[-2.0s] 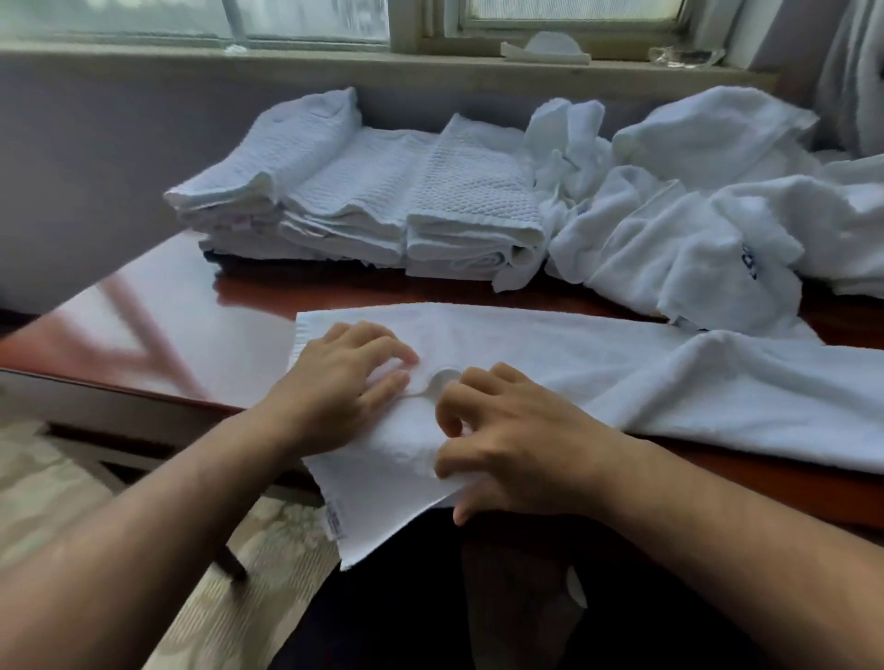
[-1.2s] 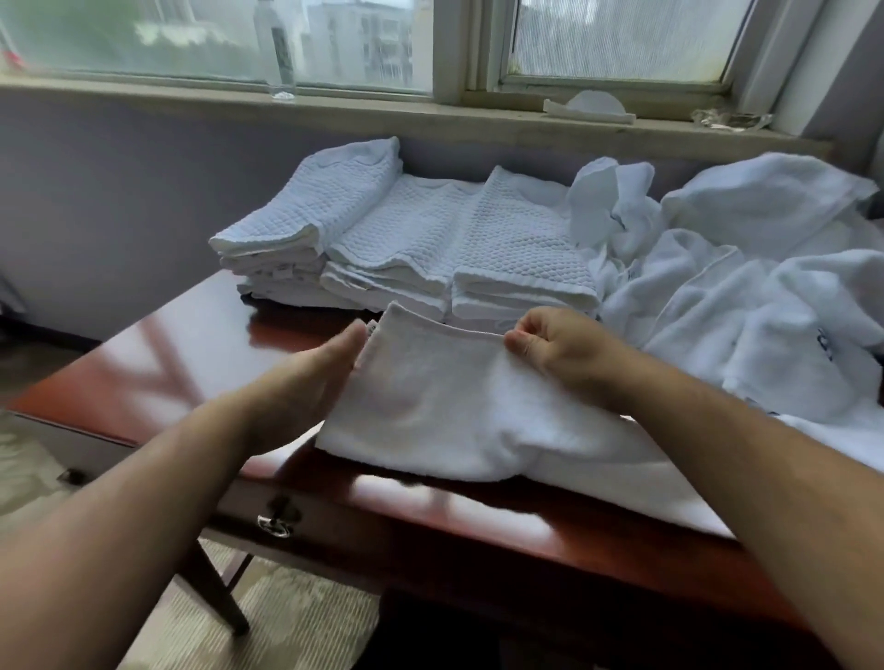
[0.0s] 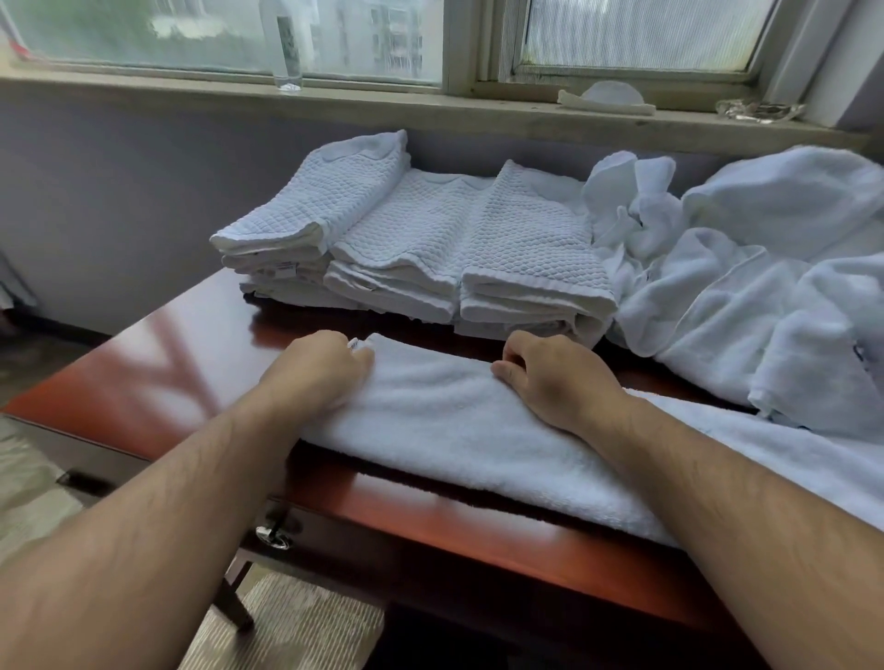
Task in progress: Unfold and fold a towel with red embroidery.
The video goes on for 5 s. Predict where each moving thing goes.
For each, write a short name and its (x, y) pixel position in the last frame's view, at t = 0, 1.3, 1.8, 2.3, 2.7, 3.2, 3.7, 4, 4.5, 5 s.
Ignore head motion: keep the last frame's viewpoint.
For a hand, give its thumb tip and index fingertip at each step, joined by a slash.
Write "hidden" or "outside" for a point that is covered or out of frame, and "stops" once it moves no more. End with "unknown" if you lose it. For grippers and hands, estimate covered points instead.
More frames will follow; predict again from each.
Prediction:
white towel with red embroidery: (566, 456) (675, 477) (649, 458) (649, 462) (653, 460) (649, 457) (735, 501) (571, 454) (526, 418) (486, 411)
left hand: (363, 340)/(344, 369) (667, 381)/(656, 382) outside outside outside outside (817, 302)/(833, 400) (603, 277)/(593, 333) (390, 346)/(389, 360) (358, 338)/(344, 358)
right hand: (492, 357)/(510, 363) (794, 421)/(849, 453) outside outside outside outside outside (571, 383)/(559, 375) (423, 424)/(419, 394) (400, 402)/(432, 440)

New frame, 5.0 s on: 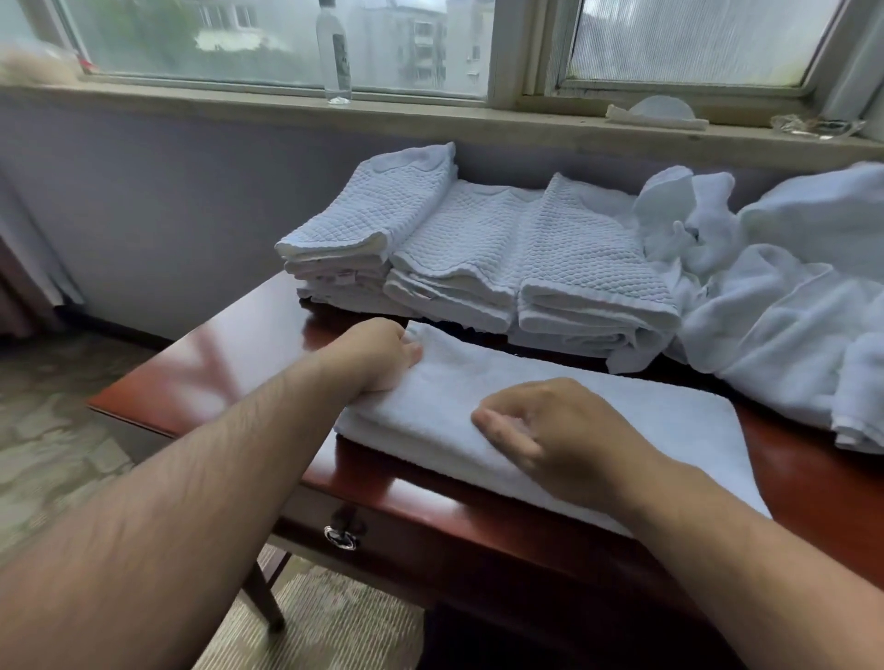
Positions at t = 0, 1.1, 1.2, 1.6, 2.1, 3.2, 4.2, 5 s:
white towel with red embroidery: (552, 421) (559, 447) (560, 444) (583, 401) (578, 353) (505, 263) (476, 237) (485, 227)
left hand: (418, 345)/(404, 364) (534, 402)/(528, 360) (534, 406)/(527, 361) (622, 472)/(617, 404) (519, 278)/(551, 259) (474, 277)/(487, 297) (448, 219)/(430, 201) (501, 240)/(479, 210)
right hand: (476, 410)/(506, 449) (725, 421)/(752, 409) (713, 437)/(695, 443) (692, 309)/(692, 294) (705, 243)/(591, 293) (570, 128)/(565, 120) (512, 158)/(514, 171) (512, 191)/(514, 196)

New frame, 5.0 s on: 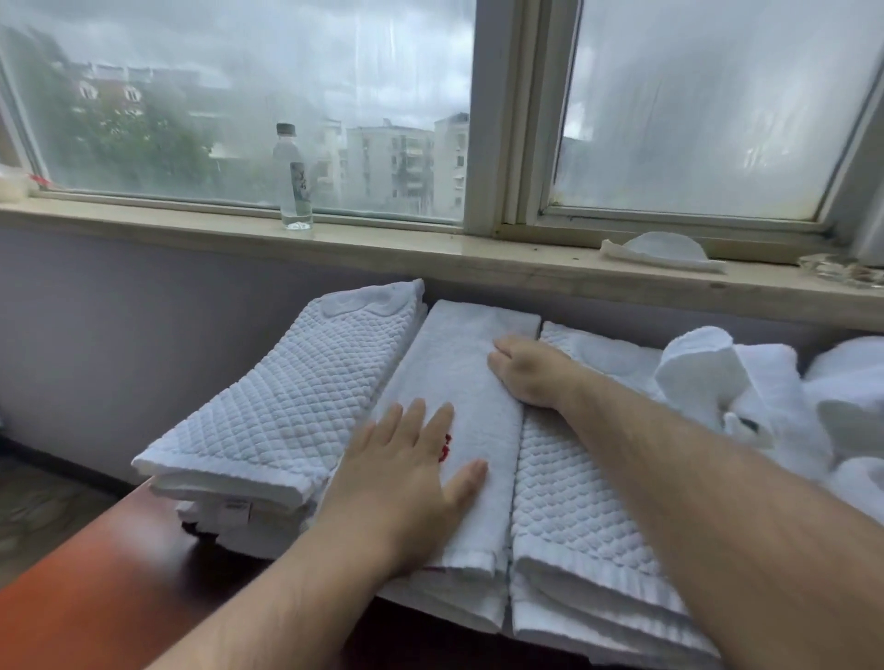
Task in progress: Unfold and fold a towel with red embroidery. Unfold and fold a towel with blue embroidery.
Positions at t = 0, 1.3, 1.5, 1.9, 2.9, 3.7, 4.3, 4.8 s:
left hand: (478, 455)/(448, 391) outside outside outside outside unknown
right hand: (492, 349)/(495, 348) outside outside outside outside unknown

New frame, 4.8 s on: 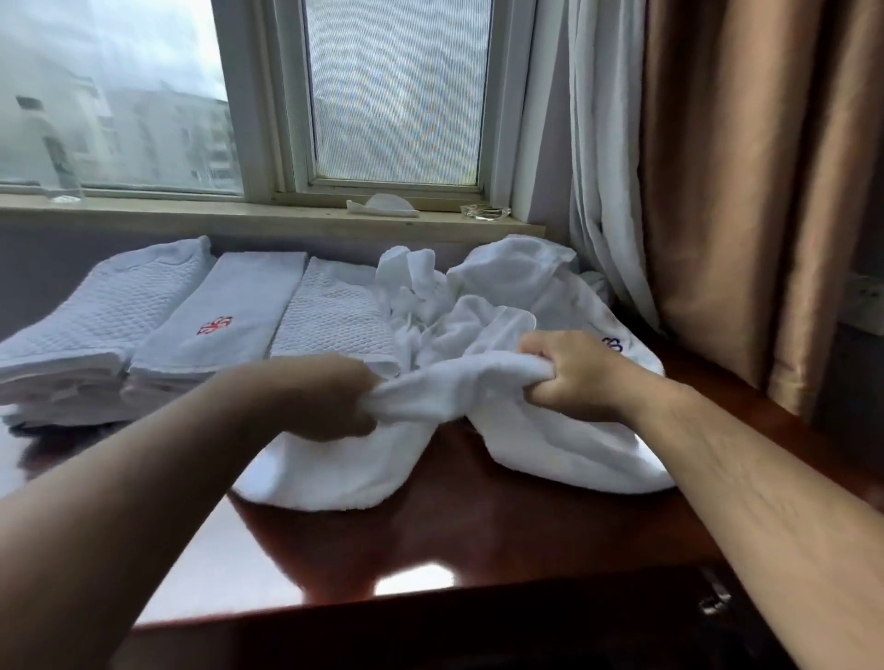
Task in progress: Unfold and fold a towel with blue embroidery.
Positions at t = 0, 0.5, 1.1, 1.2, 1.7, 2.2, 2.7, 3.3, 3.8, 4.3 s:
white towel with blue embroidery: (463, 407) (445, 457) (415, 477) (398, 507) (378, 509) (383, 510) (407, 515) (456, 489) (443, 490) (457, 493)
left hand: (372, 422)/(364, 414) (405, 481)/(383, 422) (353, 493)/(318, 438) (338, 501)/(287, 438) (282, 461)/(288, 420) (382, 475)/(366, 430) (385, 475)/(406, 426) (571, 456)/(541, 376) (560, 440)/(549, 374) (548, 433)/(550, 364)
right hand: (528, 386)/(536, 378) (515, 430)/(521, 385) (448, 453)/(435, 463) (446, 449)/(435, 438) (388, 489)/(380, 498) (467, 429)/(456, 434) (531, 421)/(524, 379) (672, 457)/(673, 458) (599, 370)/(610, 402) (608, 346)/(609, 388)

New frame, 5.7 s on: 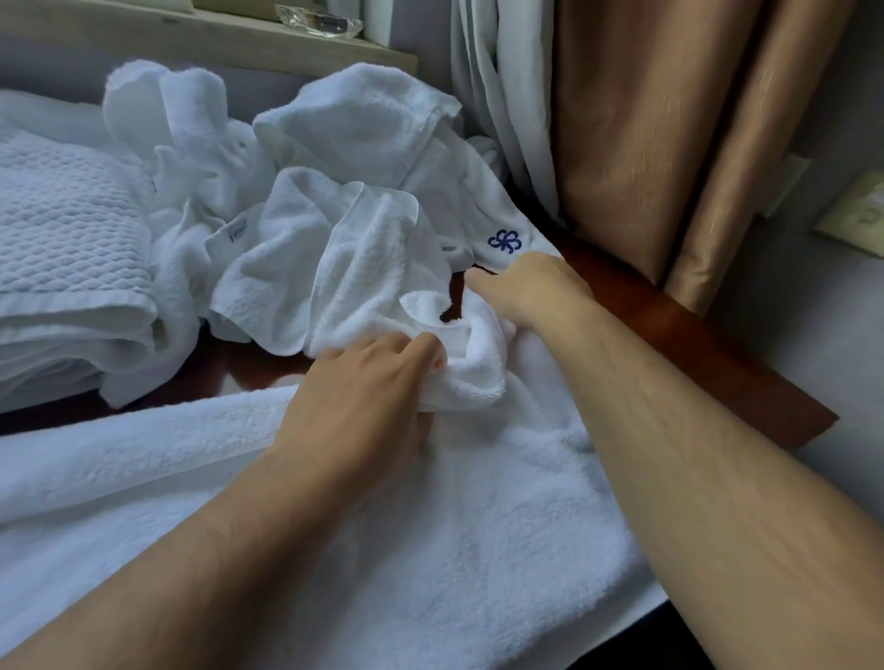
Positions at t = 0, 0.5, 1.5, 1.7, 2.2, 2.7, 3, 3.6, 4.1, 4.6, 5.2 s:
white towel with blue embroidery: (318, 511) (328, 511) (335, 514) (327, 500) (355, 500) (351, 515) (340, 517) (321, 519) (278, 573) (297, 590) (170, 642)
left hand: (430, 396)/(439, 354) (388, 374)/(409, 308) (480, 423)/(464, 398) (478, 432)/(477, 402) (486, 429)/(479, 400) (492, 478)/(475, 459) (481, 477)/(470, 449) (377, 425)/(408, 384) (215, 446)/(246, 391) outside outside
right hand: (476, 271)/(505, 301) (613, 277)/(584, 271) (617, 325)/(641, 303) (596, 340)/(597, 353) (707, 366)/(696, 329) (678, 359)/(653, 329) (531, 361)/(530, 337) (547, 354)/(571, 325) (409, 398)/(415, 401) outside outside

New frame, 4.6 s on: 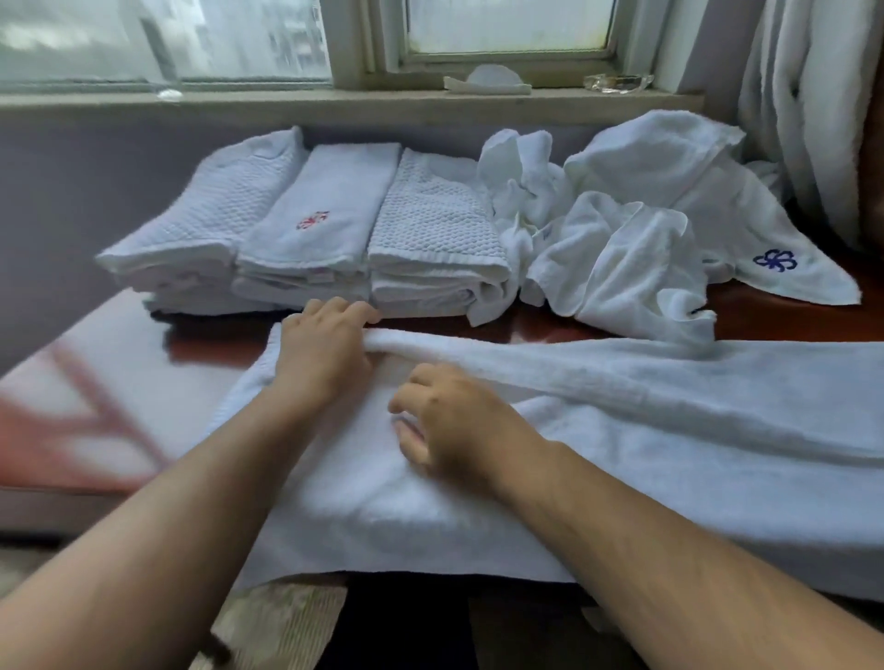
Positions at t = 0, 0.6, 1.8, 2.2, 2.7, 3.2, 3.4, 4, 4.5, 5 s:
white towel with blue embroidery: (566, 456) (507, 441) (466, 443) (477, 443) (540, 456) (571, 461) (539, 447) (580, 445) (614, 446) (619, 402)
left hand: (370, 344)/(374, 311) (264, 388)/(295, 369) (264, 337)/(246, 331) (257, 359)/(256, 336) (523, 385)/(529, 349) (600, 398)/(607, 354) (720, 453)/(731, 403) (822, 495)/(824, 442) outside/(873, 470) (779, 377)/(755, 397)
right hand: (402, 415)/(405, 408) (357, 423)/(392, 419) (347, 404)/(340, 404) (377, 401)/(376, 365) (615, 387)/(611, 356) (746, 387)/(738, 363) outside/(882, 426) outside outside outside

